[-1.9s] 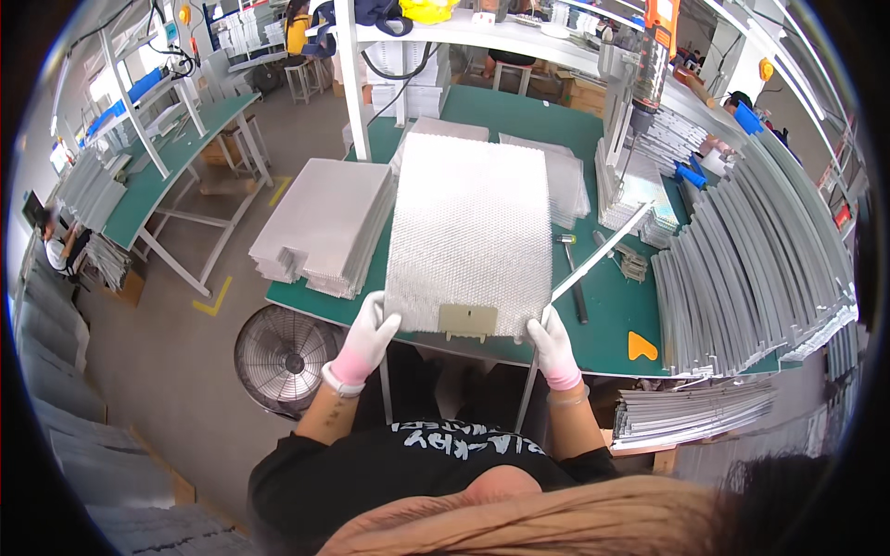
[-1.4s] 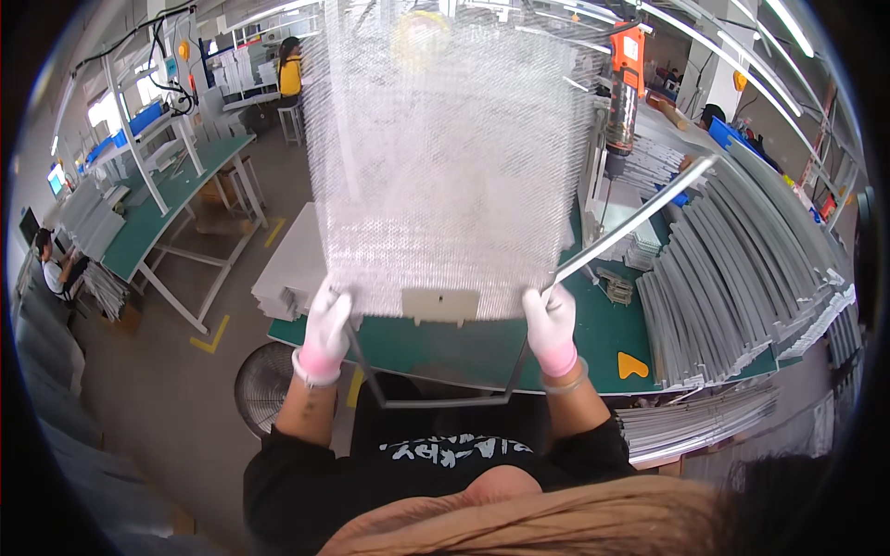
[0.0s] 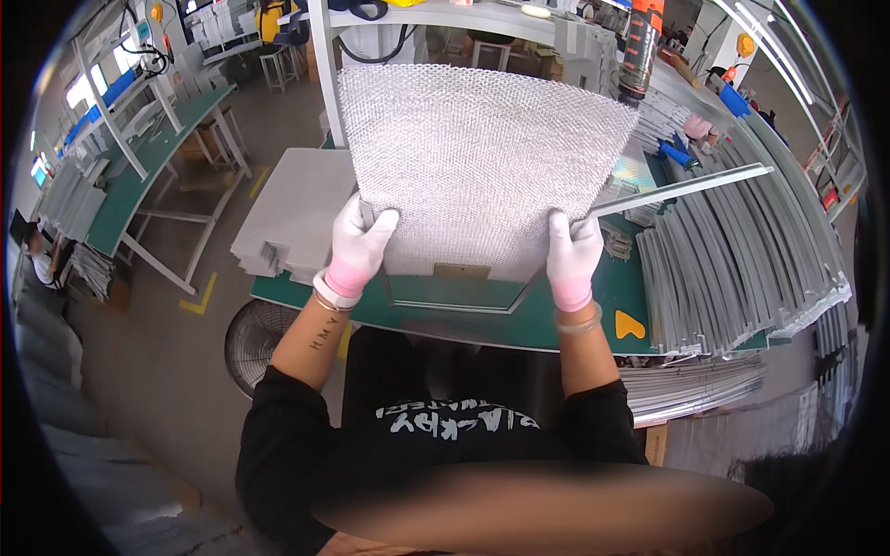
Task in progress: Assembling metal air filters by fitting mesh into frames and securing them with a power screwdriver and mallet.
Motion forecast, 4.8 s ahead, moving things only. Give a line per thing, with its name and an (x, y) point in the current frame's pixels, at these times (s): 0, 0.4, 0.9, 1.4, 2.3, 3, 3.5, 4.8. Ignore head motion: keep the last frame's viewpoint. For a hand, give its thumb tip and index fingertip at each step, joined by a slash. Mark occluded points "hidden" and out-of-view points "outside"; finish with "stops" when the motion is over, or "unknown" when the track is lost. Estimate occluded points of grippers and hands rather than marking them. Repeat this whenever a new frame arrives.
mesh filter panel with latch: (476, 174) (469, 230) (457, 248) (459, 380) (455, 391) (466, 267) (462, 307) (457, 380)
metal filter frame: (545, 267) (556, 257) (539, 271) (541, 350) (538, 361) (575, 254) (534, 293) (544, 347)
left hand: (392, 216)/(390, 191) (397, 260)/(395, 239) (370, 231)/(381, 209) (401, 360)/(424, 345) (486, 330)/(503, 318) (380, 274)/(383, 258) (393, 333)/(389, 320) (393, 324)/(398, 316)
right hand: (556, 215)/(560, 215) (535, 257)/(535, 243) (555, 225)/(548, 212) (553, 424)/(561, 408) (545, 433)/(554, 412) (548, 257)/(542, 251) (563, 327)/(551, 321) (556, 410)/(562, 392)

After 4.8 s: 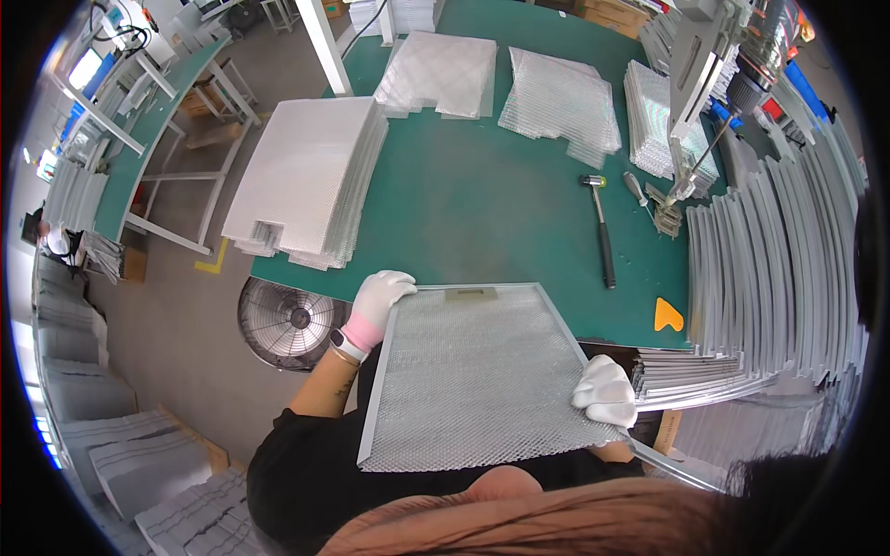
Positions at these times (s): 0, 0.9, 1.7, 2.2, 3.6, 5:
mesh filter panel with latch: (476, 378) (495, 265) (477, 247) (472, 269) (454, 276) (400, 222)
metal filter frame: (576, 347) (648, 255) (625, 223) (492, 219) (427, 216) (409, 194)
left hand: (408, 299)/(413, 290) (396, 277)/(401, 245) (369, 220)/(369, 218) (375, 230)/(377, 217) (349, 215)/(331, 182) (563, 275)/(590, 267)
right hand: (579, 432)/(589, 412) (620, 238)/(612, 232) (608, 220)/(697, 173) (608, 255)/(586, 225) (525, 253)/(459, 231) (612, 279)/(610, 256)

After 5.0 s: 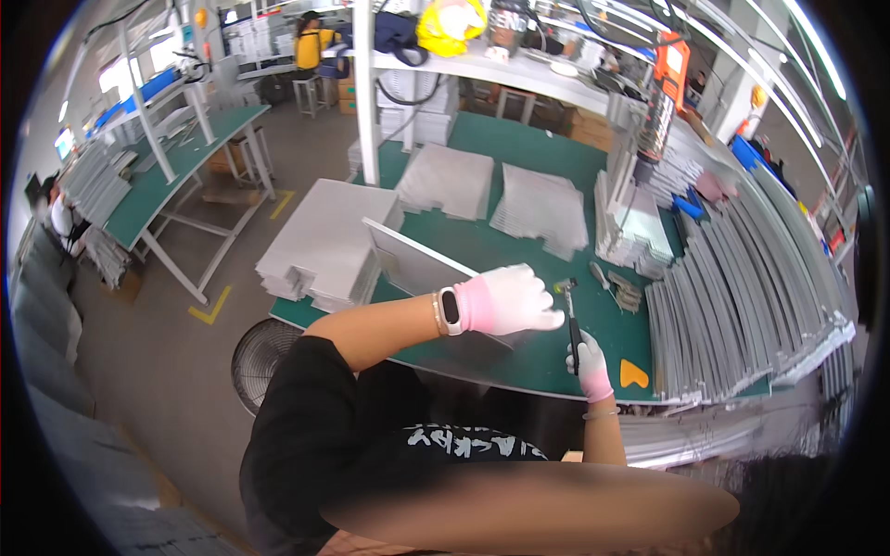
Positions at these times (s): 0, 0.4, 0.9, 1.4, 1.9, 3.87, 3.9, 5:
mesh filter panel with latch: (424, 275) (456, 269) (458, 267) (458, 267) (457, 271) (463, 264) (462, 263) (456, 256)
metal filter frame: (434, 256) (465, 244) (467, 237) (465, 238) (465, 244) (474, 234) (473, 233) (457, 224)
black-handled mallet: (573, 322) (618, 344) (660, 286) (605, 312) (583, 314) stops
orange power screwdriver with feeder: (658, 114) (658, 114) (658, 114) (658, 114) (658, 121) (658, 164) (657, 163) (601, 154)
left hand: (541, 323)/(562, 315) (565, 305)/(573, 260) (564, 294)/(574, 250) (562, 297)/(570, 267) (564, 303)/(545, 302) (566, 293)/(561, 285) (566, 294)/(561, 285) (564, 305)/(561, 298)
right hand: (585, 349)/(583, 332) (639, 399)/(634, 387) (657, 359)/(678, 321) (616, 370)/(626, 337) (660, 138)/(689, 112) (697, 144)/(672, 134) (692, 143)/(668, 127) (624, 160)/(565, 142)

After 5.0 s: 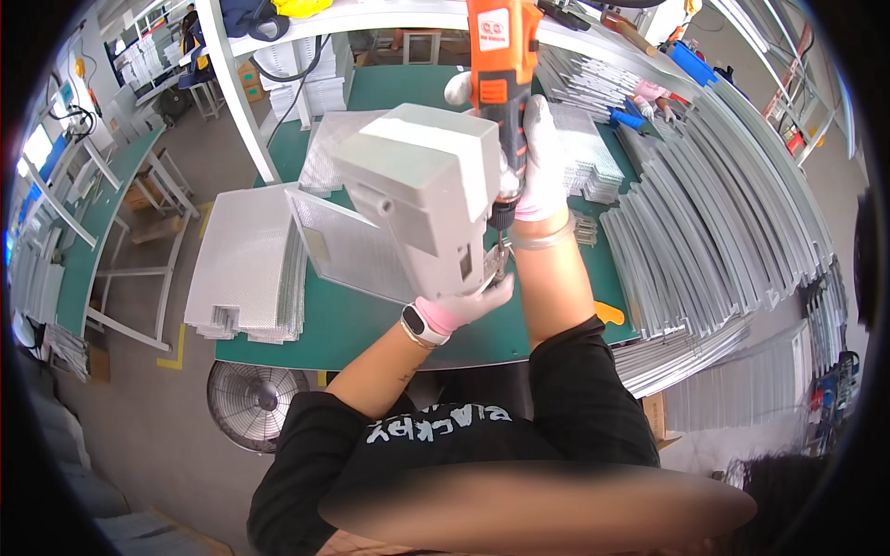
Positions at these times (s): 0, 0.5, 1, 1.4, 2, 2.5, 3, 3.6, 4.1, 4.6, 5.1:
mesh filter panel with latch: (364, 253) (312, 213) (328, 220) (377, 255) (376, 334) (453, 389) (481, 417) (483, 417) (476, 419) (481, 411) (389, 309)
metal filter frame: (355, 215) (309, 195) (326, 198) (373, 226) (434, 308) (483, 345) (484, 395) (486, 398) (494, 409) (491, 396) (459, 272)
orange power screwdriver with feeder: (503, 104) (483, 110) (482, 128) (581, 91) (559, 105) (559, 157) (521, 219) (517, 219) (501, 269) (513, 243) (653, 56)
left hand: (505, 272)/(499, 266) (501, 282)/(483, 275) (504, 275)/(491, 269) (494, 284)/(483, 272) (364, 444)/(364, 437) (429, 350)/(425, 337) (455, 396)/(452, 375) (456, 398)/(459, 375) (463, 411)/(470, 386) (456, 395)/(459, 373) (354, 223)/(336, 226)
right hand: (543, 96)/(452, 88) (533, 117)/(420, 127) (535, 140)/(414, 149) (615, 78)/(550, 72) (585, 82)/(535, 72) (582, 147)/(530, 88) (539, 229)/(486, 180) (535, 232)/(481, 161) (515, 312)/(453, 262) (537, 271)/(475, 209) (633, 83)/(655, 46)

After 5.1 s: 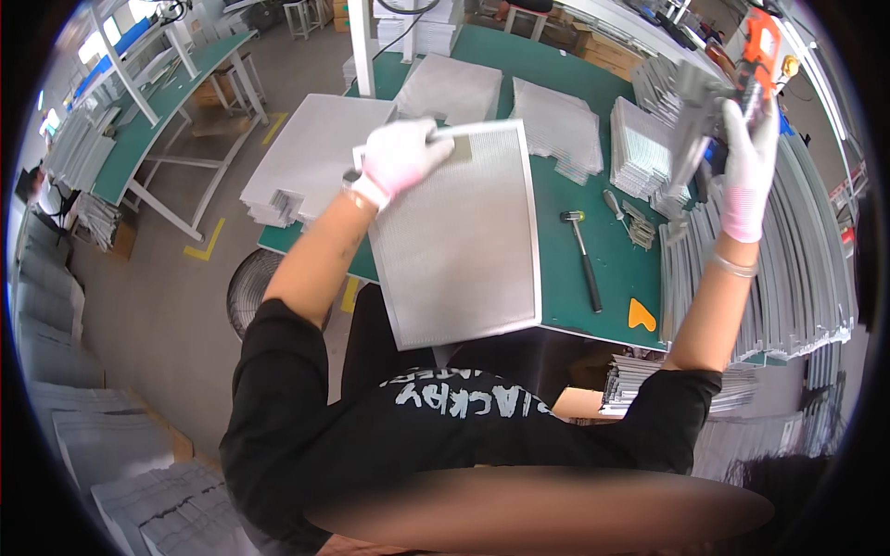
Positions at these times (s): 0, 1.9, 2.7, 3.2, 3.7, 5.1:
orange power screwdriver with feeder: (751, 86) (735, 61) stops
notched mesh sheet: hidden (296, 83) (468, 225) (458, 222) (458, 222) hidden
notched mesh sheet: hidden (459, 81) (459, 81) (445, 84) (478, 53) (461, 223)
left hand: (451, 146)/(429, 145) (247, 141)/(257, 137) (457, 248)/(446, 211) (456, 253)/(445, 216) (455, 245)/(444, 211) (422, 246)/(413, 216)
right hand: (731, 101)/(754, 80) (840, 330)/(851, 316) (472, 160)/(474, 153) (467, 113)/(476, 103) (530, 98)/(537, 79) (499, 277)/(509, 254)

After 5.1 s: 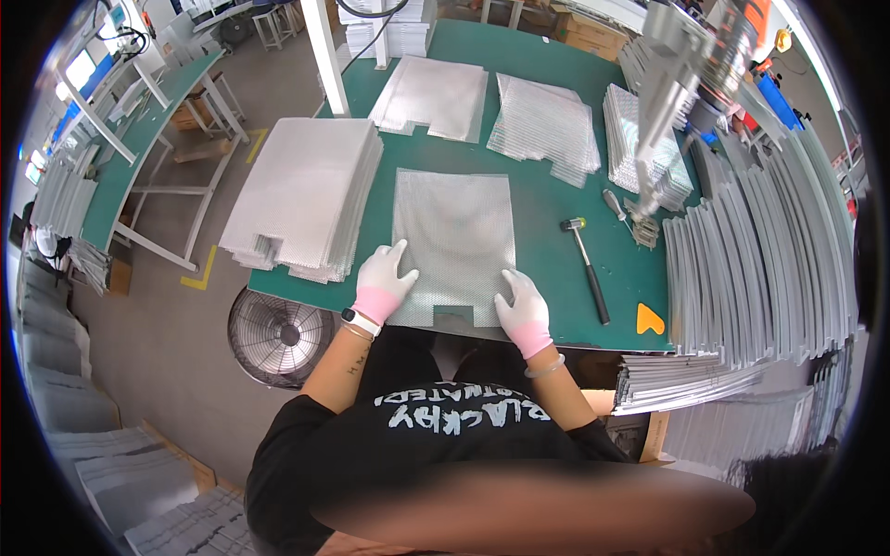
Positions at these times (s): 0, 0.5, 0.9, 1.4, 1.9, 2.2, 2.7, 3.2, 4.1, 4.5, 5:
notched mesh sheet: (544, 124) (544, 124) (544, 124) (541, 120) (549, 121) (541, 118) (542, 133) (549, 124) (547, 99) (490, 177) (455, 235)
right hand: (499, 296)/(507, 271) (498, 298)/(508, 273) (510, 276)/(518, 256) (570, 155)/(590, 150) (603, 158)/(594, 153) (602, 157)/(594, 152) (559, 166)/(574, 164) (595, 123)/(607, 107) (587, 114)/(587, 95) (566, 226)/(558, 206) (517, 299)/(520, 276)

